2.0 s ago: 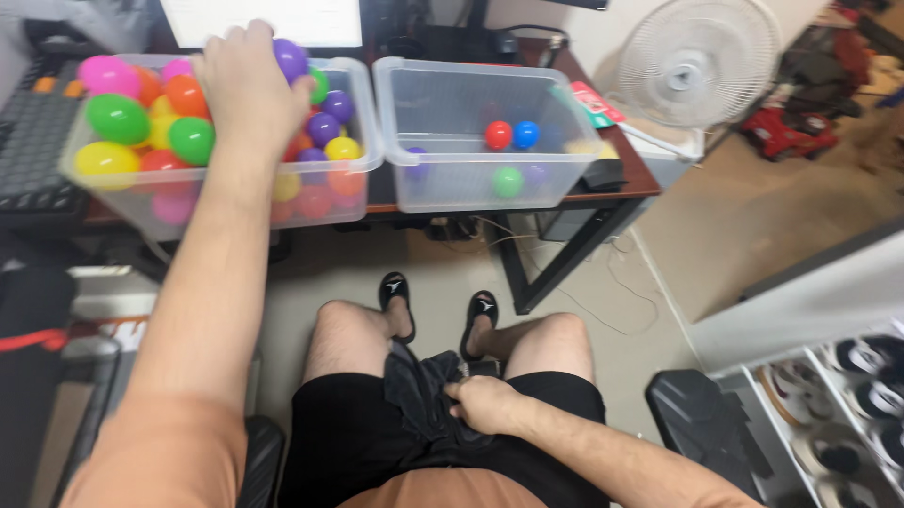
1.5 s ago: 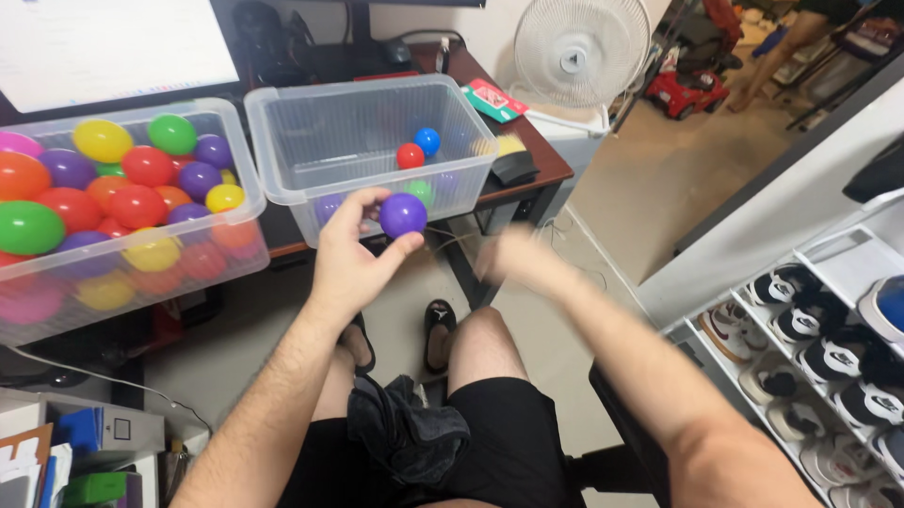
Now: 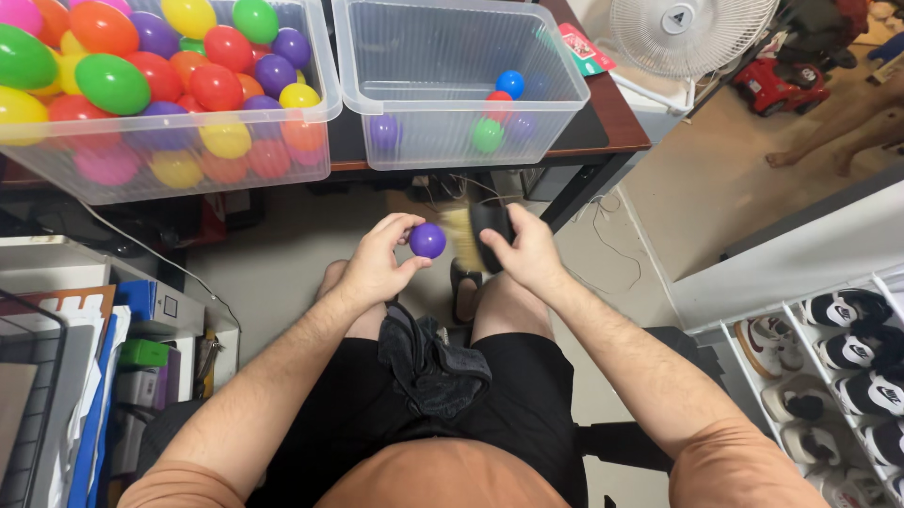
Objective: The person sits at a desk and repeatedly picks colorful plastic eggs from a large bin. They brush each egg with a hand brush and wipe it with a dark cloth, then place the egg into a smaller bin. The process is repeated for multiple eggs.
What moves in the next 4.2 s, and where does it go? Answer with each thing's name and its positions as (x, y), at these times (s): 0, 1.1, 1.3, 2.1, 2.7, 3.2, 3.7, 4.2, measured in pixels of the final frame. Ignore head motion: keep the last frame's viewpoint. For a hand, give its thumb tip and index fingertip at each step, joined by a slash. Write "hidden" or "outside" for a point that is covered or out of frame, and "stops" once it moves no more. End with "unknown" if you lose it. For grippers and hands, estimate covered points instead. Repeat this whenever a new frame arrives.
purple plastic ball: (427, 240) (425, 245) (426, 241) (412, 234) (403, 226) stops
black hand brush with yellow bristles: (473, 236) (465, 232) (479, 220) (443, 244) (463, 220) (467, 255) (472, 214) (462, 260)
left hand: (429, 262)/(422, 223) (433, 263)/(426, 228) (431, 261)/(423, 227) (423, 262)/(413, 227) (408, 241)/(394, 206) (414, 240)/(399, 208) stops
right hand: (482, 235)/(490, 220) (483, 234)/(497, 218) (491, 228)/(503, 214) (466, 251)/(479, 234) (478, 231)/(490, 216) (467, 252)/(488, 237) (485, 229)/(498, 215) (467, 255)/(485, 239)

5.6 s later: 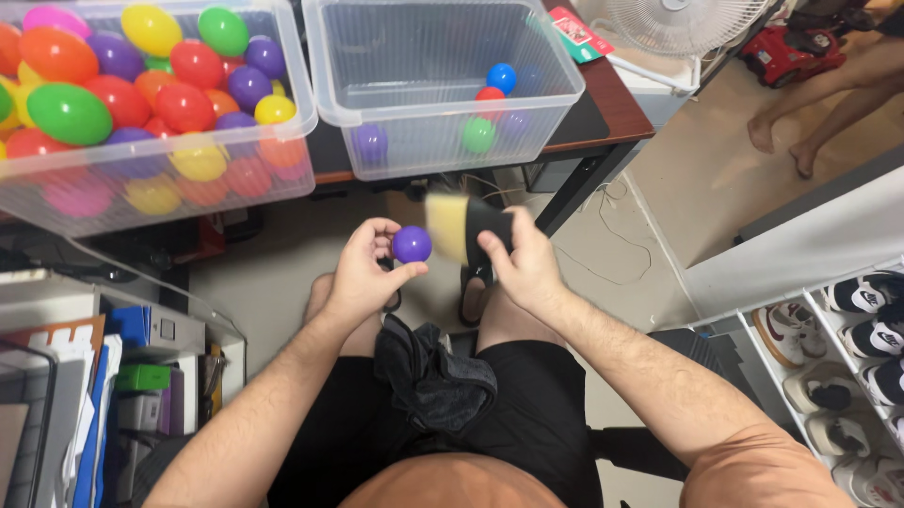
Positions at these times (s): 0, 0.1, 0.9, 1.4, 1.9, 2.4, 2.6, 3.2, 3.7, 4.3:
black hand brush with yellow bristles: (468, 230) (453, 235) (447, 252) (459, 227) (455, 262) (450, 242) (453, 237) (455, 234) (461, 222) (456, 226)
right hand: (480, 240)/(497, 225) (470, 248)/(488, 230) (466, 253)/(479, 234) (475, 239)/(489, 220) (464, 257)/(480, 240) (464, 250)/(481, 233) (474, 244)/(486, 227) (475, 241)/(487, 224) (477, 237)/(489, 218) (470, 238)/(479, 222)

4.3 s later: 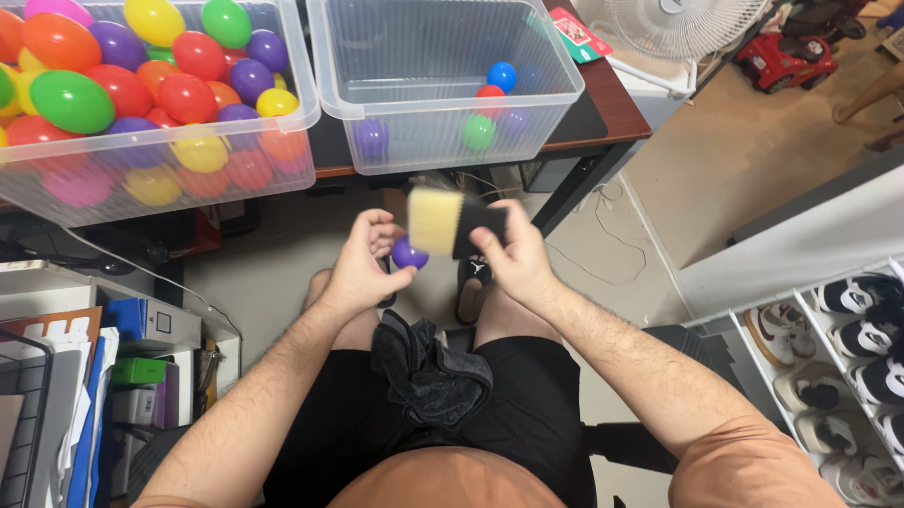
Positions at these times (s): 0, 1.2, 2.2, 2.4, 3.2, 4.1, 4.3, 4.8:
purple plastic ball: (410, 253) (411, 255) (396, 231) (393, 228) (399, 231) (404, 235) (442, 223) (476, 195)
black hand brush with yellow bristles: (456, 224) (459, 235) (452, 230) (451, 272) (463, 212) (469, 228) (498, 224) (587, 114)
left hand: (412, 271)/(391, 217) (415, 269)/(399, 218) (403, 246)/(382, 213) (398, 237)/(387, 210) (403, 244)/(388, 222) (398, 239)/(395, 229) (437, 222)/(444, 212) (462, 188)/(475, 187)
right hand: (470, 236)/(479, 221) (474, 243)/(485, 229) (467, 244)/(483, 229) (459, 262)/(473, 247) (475, 228)/(488, 216) (474, 236)/(486, 225) (508, 222)/(522, 210) (592, 116)/(582, 122)

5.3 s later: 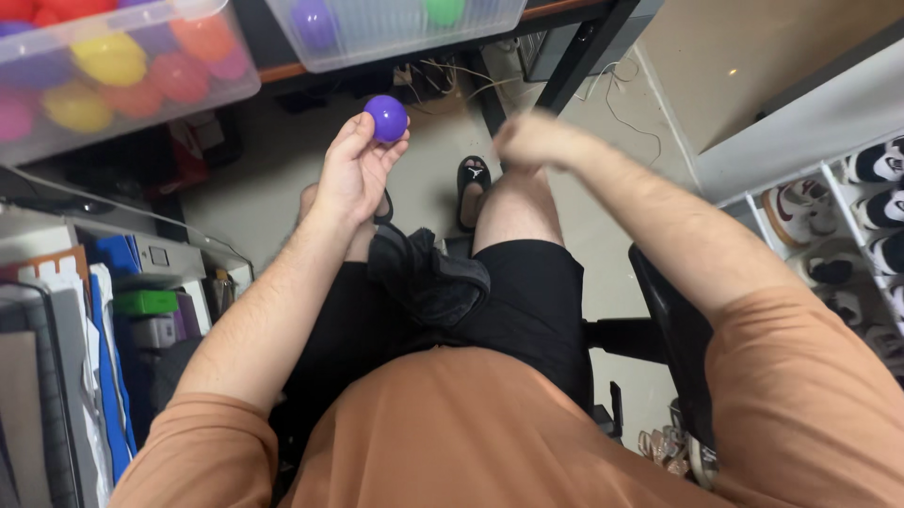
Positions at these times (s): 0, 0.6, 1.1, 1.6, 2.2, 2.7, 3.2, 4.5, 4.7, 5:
purple plastic ball: (384, 119) (379, 124) (401, 144) (424, 167) (435, 166) (431, 182) (435, 173) (433, 168) (432, 193) (424, 191)
dark gray cloth: (428, 277) (415, 215) (425, 151) (437, 210) (449, 211) (448, 203) (447, 222) (448, 215) (444, 205) (435, 187)
left hand: (365, 111)/(383, 110) (370, 134)/(368, 111) (425, 164)/(395, 123) (440, 187)/(426, 147) (448, 188)/(436, 152) (434, 177)/(424, 158) (436, 186)/(439, 164) (440, 184)/(430, 157) (432, 182)/(430, 194) (416, 174)/(435, 197)
right hand: (490, 151)/(503, 147) (454, 147)/(436, 144) (454, 128)/(431, 129) (454, 125)/(430, 150) (458, 122)/(434, 152) (450, 127)/(440, 154) (458, 128)/(433, 150) (456, 123)/(430, 155) (435, 152)/(443, 161) (428, 178)/(429, 144)

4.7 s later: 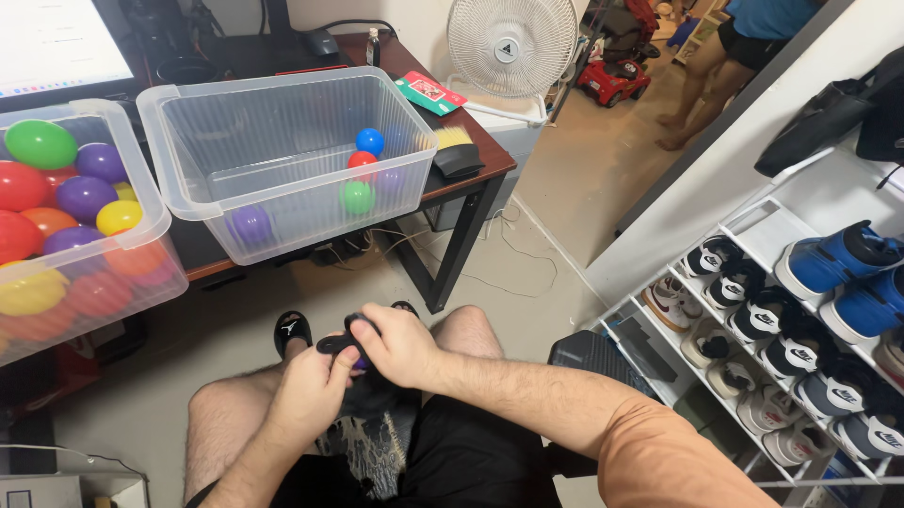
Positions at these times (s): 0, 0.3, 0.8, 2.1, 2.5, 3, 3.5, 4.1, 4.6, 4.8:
purple plastic ball: (360, 358) (352, 363) (359, 349) (362, 347) (350, 342) (351, 342) (360, 353) (365, 345) (364, 361) (362, 352)
dark gray cloth: (373, 370) (359, 362) (372, 367) (357, 364) (370, 384) (374, 355) (378, 384) (387, 378) (350, 389) (366, 369)
left hand: (357, 349)/(358, 359) (341, 346)/(363, 362) (367, 368)/(349, 338) (356, 348)/(359, 333) (361, 359)/(341, 327) (364, 357)/(339, 336) (380, 374)/(346, 348) (372, 366)/(354, 337) (355, 347)/(366, 362) (378, 379)/(351, 340)
right hand: (356, 325)/(365, 328) (353, 357)/(348, 323) (369, 306)/(368, 324) (360, 311)/(369, 314) (361, 309)/(359, 323) (367, 297)/(368, 311) (362, 304)/(365, 328) (368, 304)/(362, 318) (353, 320)/(366, 326) (353, 311)/(362, 322)

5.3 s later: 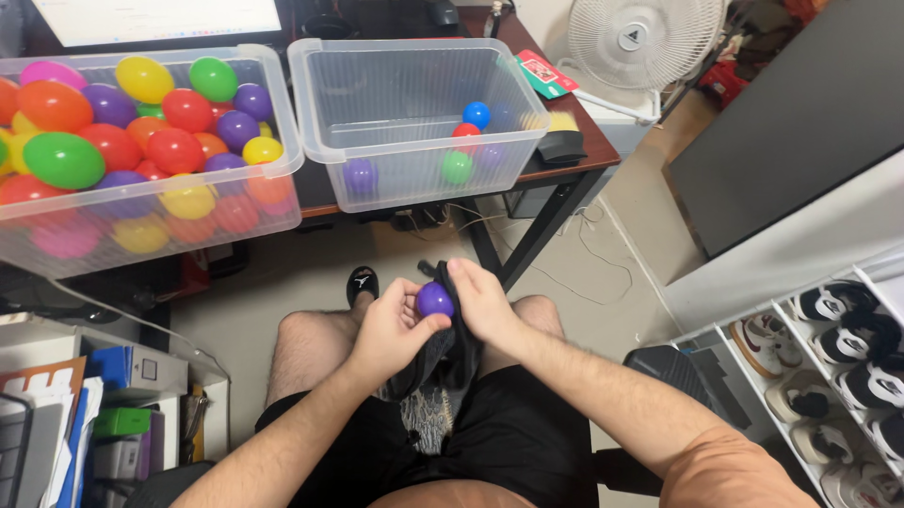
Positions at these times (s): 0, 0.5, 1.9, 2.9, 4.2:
purple plastic ball: (434, 301) (408, 263) (457, 116) stops
black hand brush with yellow bristles: (561, 140) (561, 140) (561, 140) (547, 140) (501, 238)
dark gray cloth: (442, 346) (435, 351) (428, 420) (460, 390) (460, 390)
red plastic ball: (175, 151) (175, 151) hidden (551, 96) (435, 281)
left hand: (451, 321)/(435, 292) (433, 284)/(402, 246) (233, 138)/(188, 114) (546, 123)/(540, 63) (442, 304)/(430, 265)
right hand: (452, 266)/(445, 282) (434, 284)/(426, 306) (416, 386)/(423, 358) (554, 135)/(586, 148) (518, 232)/(521, 216)

